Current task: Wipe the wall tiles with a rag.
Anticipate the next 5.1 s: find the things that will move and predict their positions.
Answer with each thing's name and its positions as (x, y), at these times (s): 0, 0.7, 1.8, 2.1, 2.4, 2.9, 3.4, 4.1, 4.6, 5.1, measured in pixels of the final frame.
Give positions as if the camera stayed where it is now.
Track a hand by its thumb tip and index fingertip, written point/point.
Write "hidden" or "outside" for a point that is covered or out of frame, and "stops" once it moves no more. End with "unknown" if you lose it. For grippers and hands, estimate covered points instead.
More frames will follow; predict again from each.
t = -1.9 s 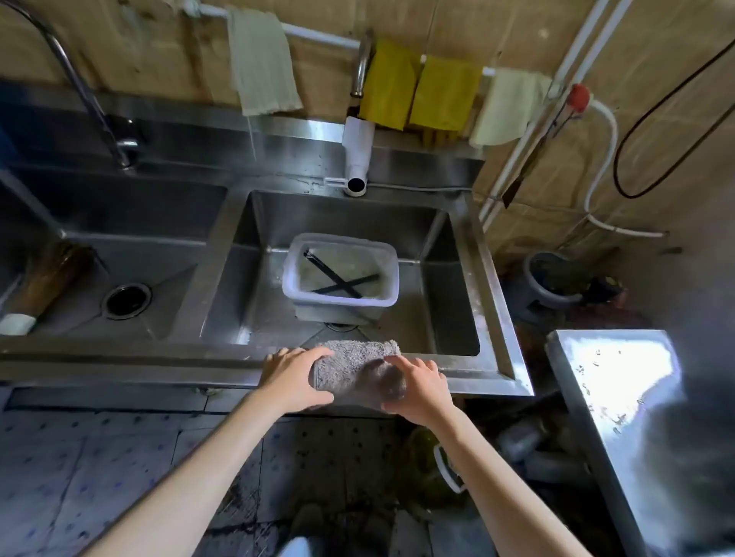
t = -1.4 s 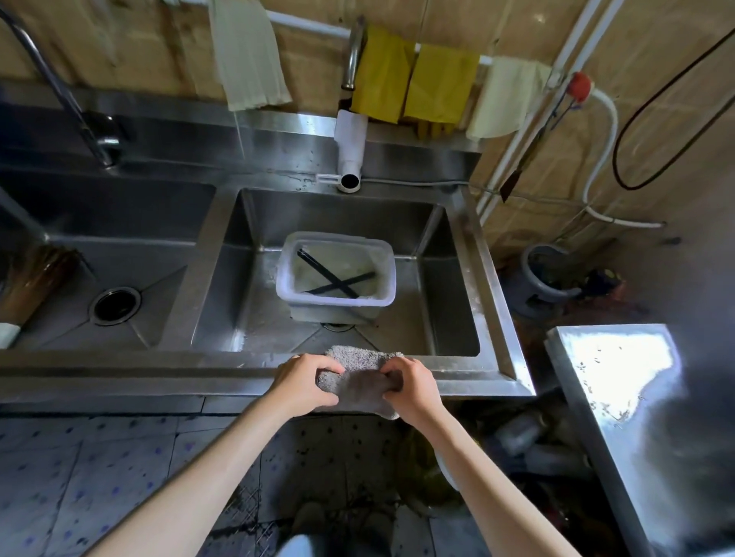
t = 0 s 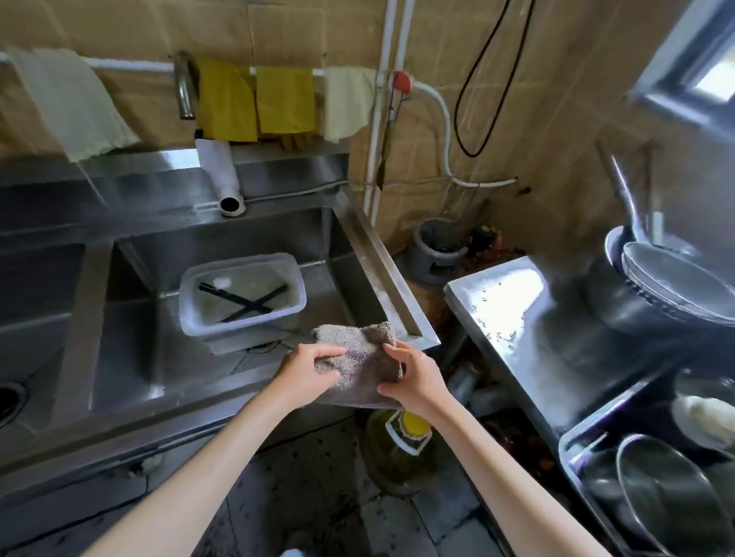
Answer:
gray rag: (357, 364) (523, 430) outside outside outside outside outside outside outside outside
left hand: (333, 373)/(348, 351) (503, 426)/(525, 403) outside outside outside outside outside outside outside outside
right hand: (379, 386)/(384, 342) (539, 473)/(573, 426) outside outside outside outside outside outside outside outside

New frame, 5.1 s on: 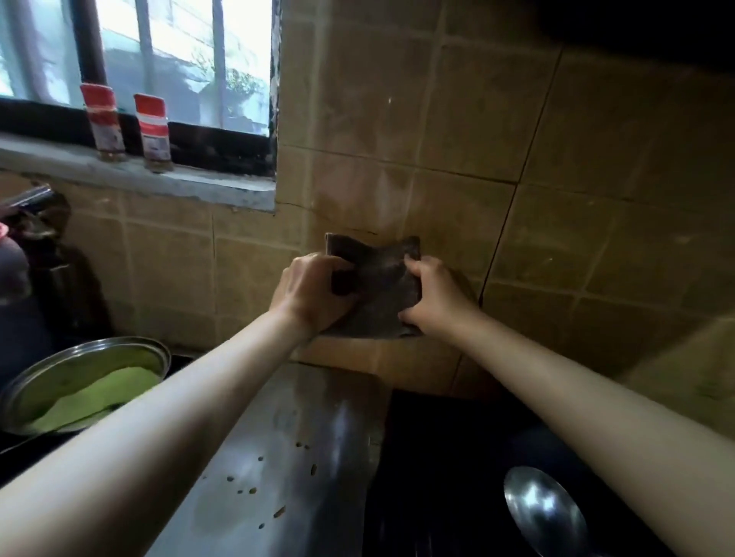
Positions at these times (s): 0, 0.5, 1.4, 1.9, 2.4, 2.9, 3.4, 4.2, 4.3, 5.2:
gray rag: (373, 288) (409, 179) (403, 187) (400, 141) (385, 176) (361, 258) (353, 288) (408, 309) (410, 308) (429, 222)
left hand: (356, 293)/(356, 261) (389, 196)/(390, 149) (372, 193)/(367, 155) (385, 166)/(371, 108) (370, 196)/(354, 139) (345, 279)/(333, 229) (338, 308)/(328, 260) (385, 343)/(383, 284) (387, 340)/(385, 279) (411, 246)/(407, 179)
right hand: (399, 307)/(404, 252) (441, 203)/(446, 130) (430, 207)/(430, 165) (411, 187)/(415, 108) (396, 218)/(398, 142) (372, 300)/(373, 233) (360, 328)/(365, 268) (419, 347)/(427, 289) (420, 345)/(429, 286) (438, 257)/(449, 189)

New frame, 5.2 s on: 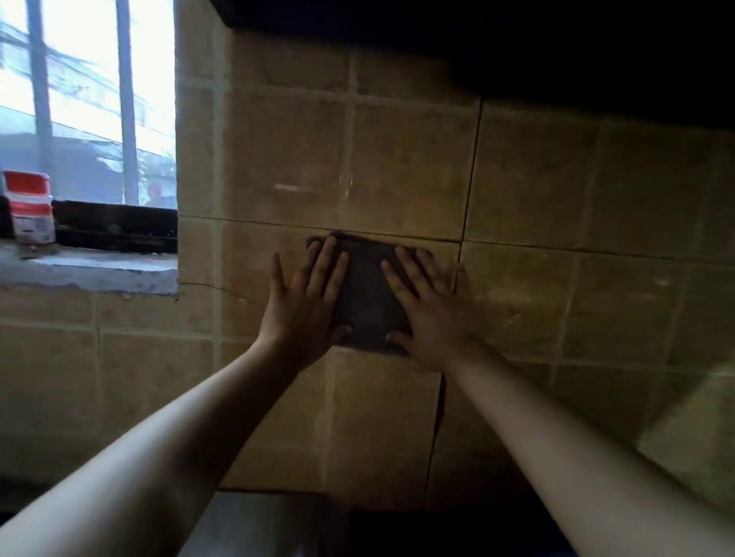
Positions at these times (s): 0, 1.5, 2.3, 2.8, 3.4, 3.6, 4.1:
gray rag: (367, 294) (436, 202) (416, 324) (404, 364) (394, 398) (402, 399) (469, 397)
left hand: (351, 323)/(335, 247) (426, 233)/(414, 150) (400, 358)/(388, 288) (389, 396)/(378, 329) (388, 426)/(367, 367) (404, 424)/(376, 368) (457, 427)/(443, 363)
right hand: (384, 333)/(386, 255) (449, 241)/(462, 155) (432, 370)/(440, 291) (421, 408)/(431, 333) (422, 448)/(418, 365) (437, 451)/(427, 366) (502, 448)/(492, 363)

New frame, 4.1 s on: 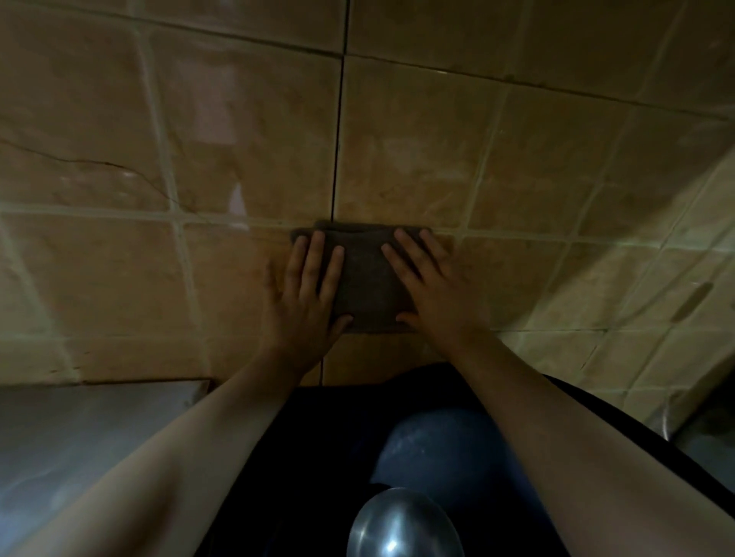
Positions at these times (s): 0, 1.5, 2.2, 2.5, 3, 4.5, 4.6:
gray rag: (366, 278) (407, 249) (431, 113) (461, 51) (533, 57) (451, 267) (449, 268)
left hand: (352, 308)/(334, 240) (398, 276)/(387, 200) (415, 151)/(403, 17) (438, 100)/outside (505, 104)/outside (429, 308)/(421, 230) (425, 311)/(421, 232)
right hand: (401, 326)/(393, 239) (424, 307)/(434, 213) (446, 167)/(474, 28) (474, 116)/outside (534, 128)/outside (469, 316)/(482, 229) (468, 320)/(481, 234)

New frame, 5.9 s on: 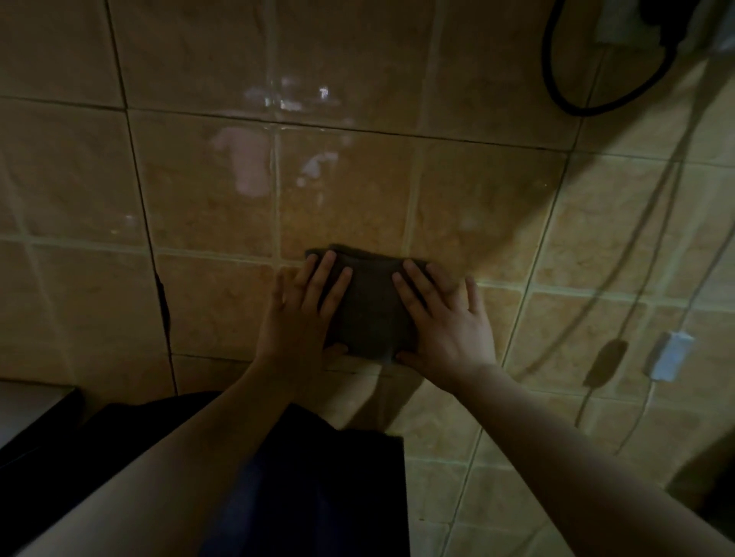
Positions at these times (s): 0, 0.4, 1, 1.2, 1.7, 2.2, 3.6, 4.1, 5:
gray rag: (371, 304) (379, 287) (390, 221) (391, 189) (429, 139) (453, 194) (447, 313) (441, 314) (621, 200)
left hand: (339, 353)/(335, 264) (346, 339)/(342, 248) (356, 278)/(350, 176) (358, 245)/(355, 136) (401, 194)/(401, 66) (428, 251)/(422, 149) (416, 349)/(416, 276) (418, 346)/(413, 275) (584, 236)/(594, 145)
right hand: (395, 363)/(403, 273) (399, 341)/(408, 247) (417, 284)/(422, 178) (415, 250)/(425, 135) (453, 209)/(469, 76) (470, 254)/(490, 137) (459, 345)/(479, 275) (468, 361)/(477, 275) (636, 241)/(709, 130)

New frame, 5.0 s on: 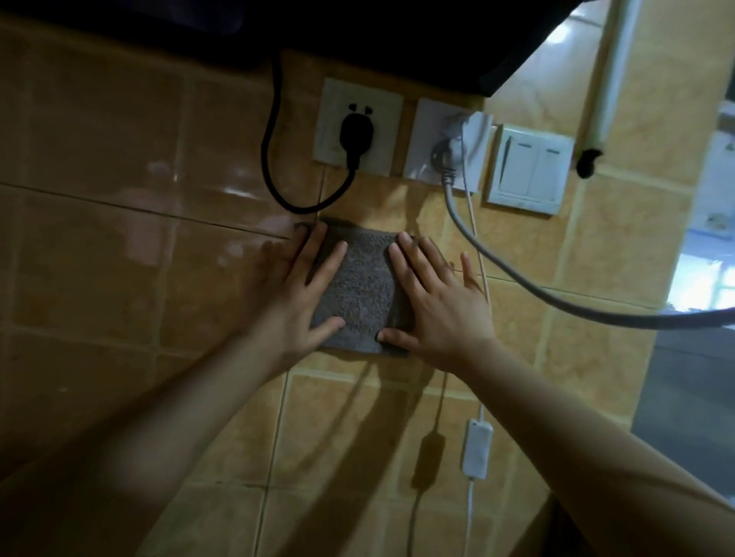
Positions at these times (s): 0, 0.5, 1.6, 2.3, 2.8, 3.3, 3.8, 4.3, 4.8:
gray rag: (359, 288) (433, 298) (426, 333) (323, 380) (329, 406) (404, 418) (454, 441) (429, 481) (330, 470)
left hand: (344, 319)/(339, 240) (419, 324)/(423, 246) (409, 354)/(412, 281) (313, 399)/(305, 331) (318, 423)/(309, 359) (387, 432)/(387, 367) (442, 455)/(446, 396) (411, 492)/(419, 438) (314, 481)/(308, 433)
right hand: (374, 326)/(400, 235) (439, 341)/(472, 254) (430, 372)/(468, 285) (339, 413)/(358, 328) (342, 438)/(365, 357) (410, 452)/(441, 374) (457, 472)/(498, 405) (430, 508)/(469, 444) (341, 498)/(363, 421)

